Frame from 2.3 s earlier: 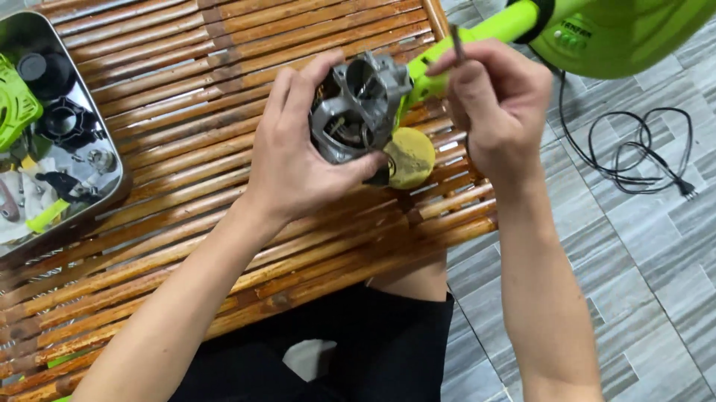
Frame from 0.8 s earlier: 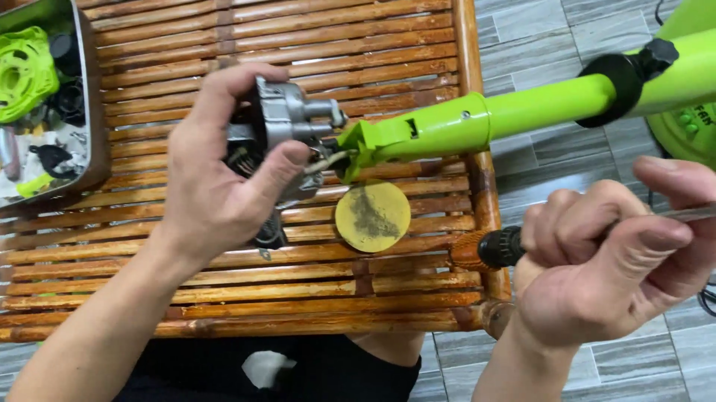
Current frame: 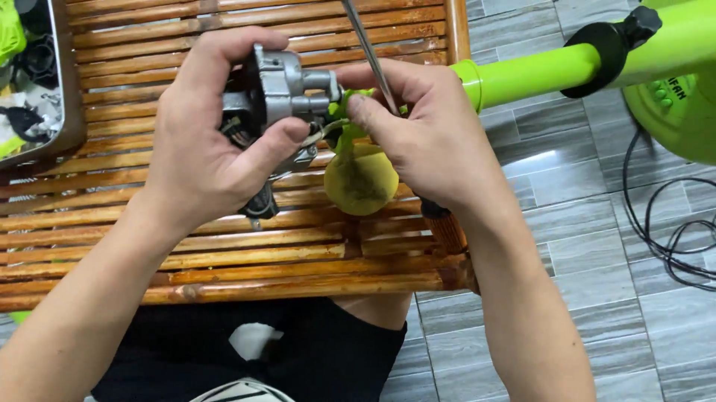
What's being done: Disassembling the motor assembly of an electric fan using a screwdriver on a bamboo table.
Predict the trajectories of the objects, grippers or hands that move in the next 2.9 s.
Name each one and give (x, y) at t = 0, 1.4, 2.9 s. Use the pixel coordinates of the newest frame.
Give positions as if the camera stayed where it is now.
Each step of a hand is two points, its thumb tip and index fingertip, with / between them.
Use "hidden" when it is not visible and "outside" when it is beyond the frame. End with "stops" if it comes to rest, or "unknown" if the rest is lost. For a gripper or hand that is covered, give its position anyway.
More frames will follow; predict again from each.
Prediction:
gray metal fan motor: (266, 106) (244, 130) (218, 67)
long screwdriver with orange and black handle: (401, 128) (423, 239) (301, 269)
left hand: (302, 124)/(274, 41) (275, 178)/(230, 48) (240, 129)/(216, 6)
right hand: (353, 106)/(333, 85) (533, 181)/(480, 178) (251, 253)/(292, 239)

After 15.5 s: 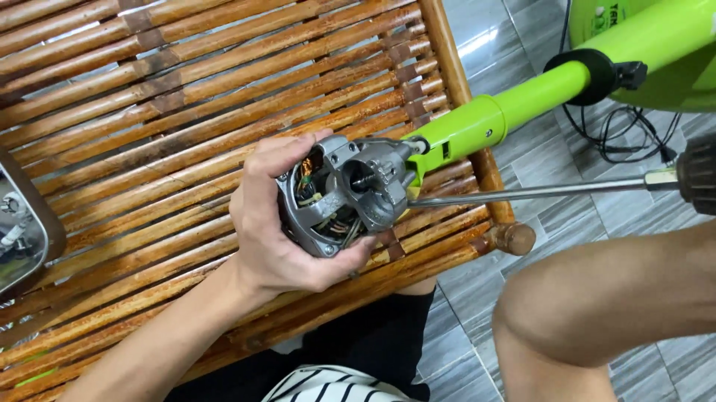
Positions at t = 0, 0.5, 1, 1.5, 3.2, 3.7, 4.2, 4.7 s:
gray metal fan motor: (339, 194) (326, 173) (343, 180) (320, 167) (320, 201) (320, 208) (319, 204) (310, 166)
long screwdriver with orange and black handle: hidden hidden hidden outside hidden hidden hidden (550, 209)
left hand: (370, 232)/(310, 137) (354, 213)/(292, 119) (362, 238)/(306, 138) (348, 238)/(292, 154) (356, 231)/(322, 136) (369, 213)/(340, 120) (365, 225)/(333, 135) (356, 226)/(309, 127)

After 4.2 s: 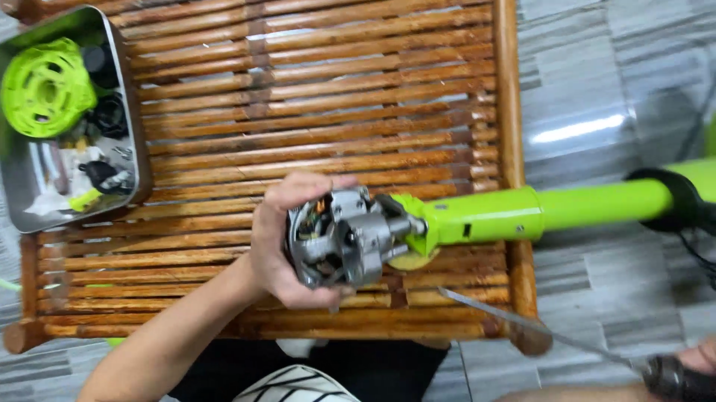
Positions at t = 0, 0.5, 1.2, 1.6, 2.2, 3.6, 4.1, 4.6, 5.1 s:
gray metal fan motor: (338, 238) (322, 222) (330, 233) (330, 252) (339, 259) (344, 270) (335, 266) stops
long screwdriver with orange and black handle: hidden (568, 350) (459, 324) (408, 331) (388, 330) (476, 321) (358, 368) (330, 374) outside
left hand: (344, 283)/(323, 191) (326, 284)/(298, 180) (311, 288)/(290, 194) (311, 305)/(293, 221) (305, 267)/(323, 261) (281, 310)/(262, 265) (125, 98)/(129, 92) (143, 115)/(141, 105) (131, 210)/(131, 197)

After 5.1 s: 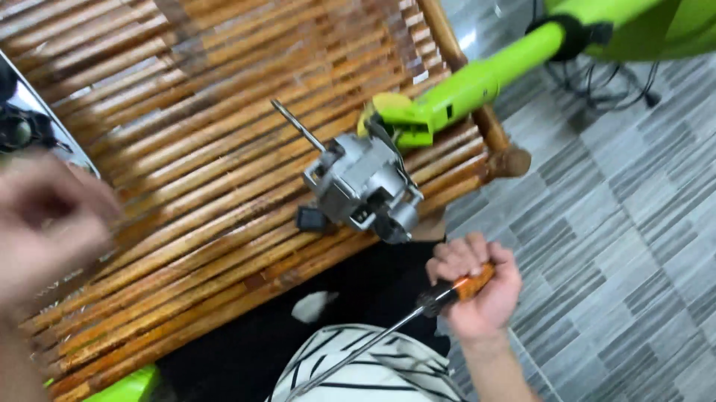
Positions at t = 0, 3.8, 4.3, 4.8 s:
long screwdriver with orange and black handle: (423, 309) hidden (622, 311) (581, 307)
small metal screw: hidden (486, 309) (438, 239) (414, 196)
left hand: (104, 230)/(100, 214) (481, 309)/(482, 303) (455, 254)/(472, 232) (459, 253)/(479, 229)

